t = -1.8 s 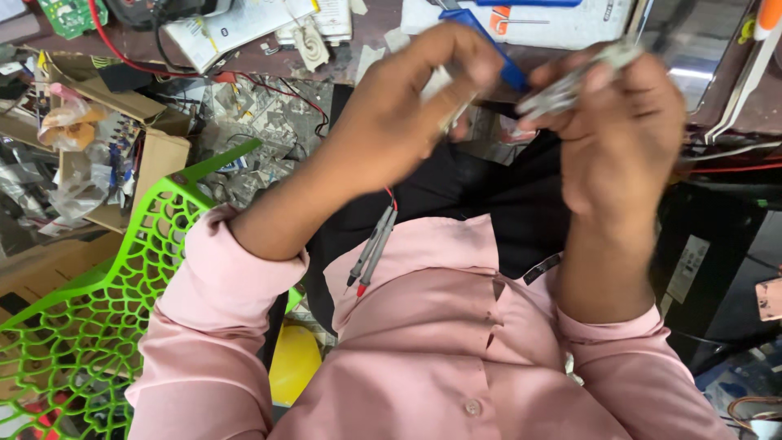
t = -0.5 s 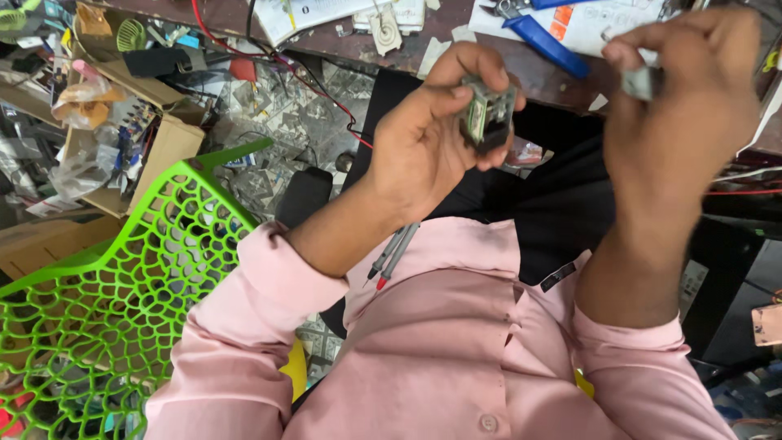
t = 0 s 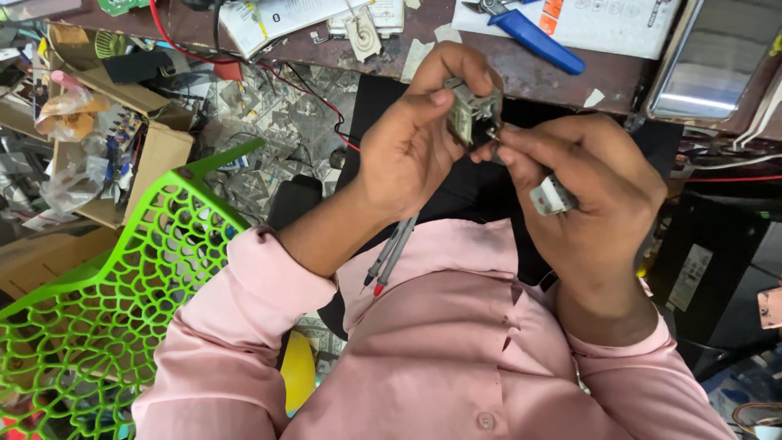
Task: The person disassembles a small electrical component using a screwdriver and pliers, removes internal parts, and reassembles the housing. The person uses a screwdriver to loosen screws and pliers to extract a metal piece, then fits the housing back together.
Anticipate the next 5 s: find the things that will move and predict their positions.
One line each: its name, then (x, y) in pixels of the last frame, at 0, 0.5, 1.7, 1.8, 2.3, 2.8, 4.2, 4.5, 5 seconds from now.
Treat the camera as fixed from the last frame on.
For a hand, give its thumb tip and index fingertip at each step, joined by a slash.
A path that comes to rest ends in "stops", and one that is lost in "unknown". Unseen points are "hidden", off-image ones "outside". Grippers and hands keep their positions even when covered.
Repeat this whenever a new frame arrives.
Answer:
metal thermostat housing with green label: (472, 114) (474, 119) (487, 138) (485, 143) (475, 151) (468, 150) (476, 151) (481, 151) (465, 135)
metal cover plate with shaft: (552, 196) (541, 184) (560, 222) (557, 229) (560, 241) (585, 131) (565, 133) (562, 134) (530, 113)
thin metal pin: hidden (492, 137) (510, 155) (513, 161) (515, 175) (525, 150) (519, 134) (520, 134) (507, 126)
left hand: (439, 97)/(472, 98) (453, 99)/(485, 106) (497, 171)/(511, 131) (498, 182)/(509, 140) (504, 182)/(490, 152) (508, 157)/(495, 138) (513, 148)/(497, 126) (519, 157)/(499, 132) (494, 137)/(483, 113)
right hand: (500, 143)/(512, 129) (499, 140)/(509, 126) (514, 170)/(585, 203) (515, 173)/(587, 211) (511, 190)/(593, 220) (625, 150)/(581, 84) (573, 143)/(577, 117) (568, 142)/(573, 117) (537, 141)/(537, 121)

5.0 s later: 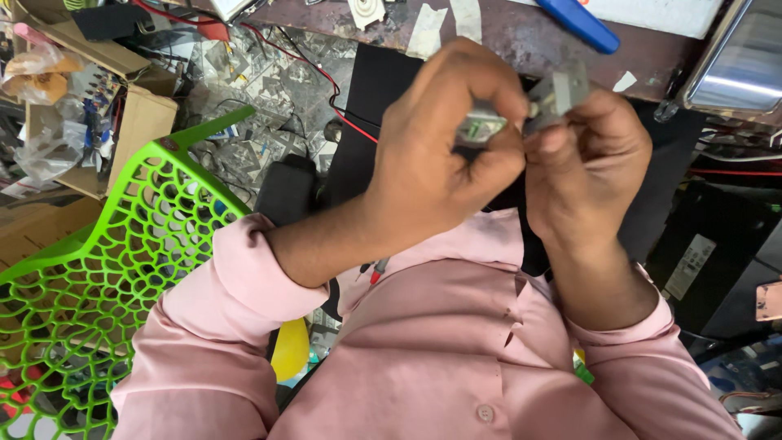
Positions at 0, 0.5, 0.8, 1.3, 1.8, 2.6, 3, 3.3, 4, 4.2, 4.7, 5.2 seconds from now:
metal thermostat housing with green label: (481, 126) (477, 117) (479, 117) (485, 120) (490, 122) (494, 114) (488, 114) (487, 107) (486, 108) (487, 109) (486, 106) (480, 104)
metal cover plate with shaft: (552, 99) (540, 101) (539, 99) (535, 103) (532, 114) (531, 108) (521, 119) (515, 122) (512, 120) stops
thin metal pin: (532, 118) (518, 108) hidden hidden hidden hidden hidden hidden hidden hidden hidden hidden
left hand: (514, 129)/(505, 103) (501, 121)/(496, 96) (502, 122)/(500, 93) (505, 127)/(503, 100) (501, 147)/(498, 98) (513, 139)/(496, 86) (499, 141)/(491, 85) (507, 150)/(494, 83) (503, 157)/(490, 88) (506, 157)/(494, 89) (506, 156)/(497, 82) (498, 147)/(492, 85)
right hand: (558, 131)/(559, 108) (541, 127)/(548, 102) (540, 124)/(543, 105) (543, 127)/(540, 103) (538, 129)/(545, 111) (532, 124)/(534, 109) (536, 139)/(544, 116) (516, 145)/(540, 132) (511, 139)/(544, 133) (511, 140)/(544, 129) (509, 143)/(544, 133) (504, 137)/(534, 130)

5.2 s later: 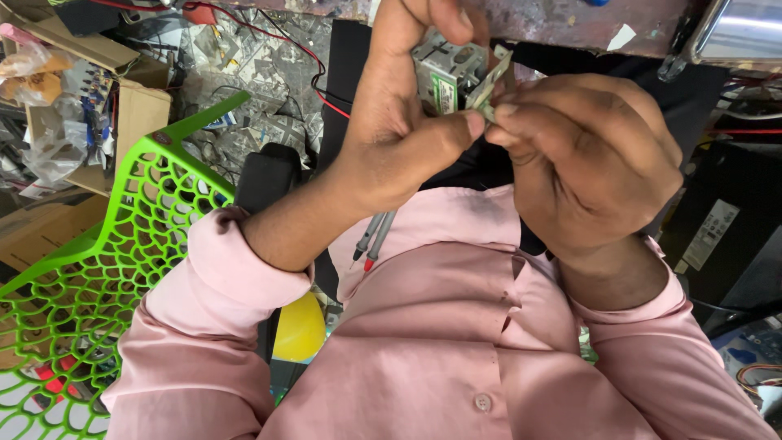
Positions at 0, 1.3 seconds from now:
metal cover plate with shaft: (489, 88) (485, 105)
right hand: (478, 114)/(509, 104) (506, 118)/(526, 126)

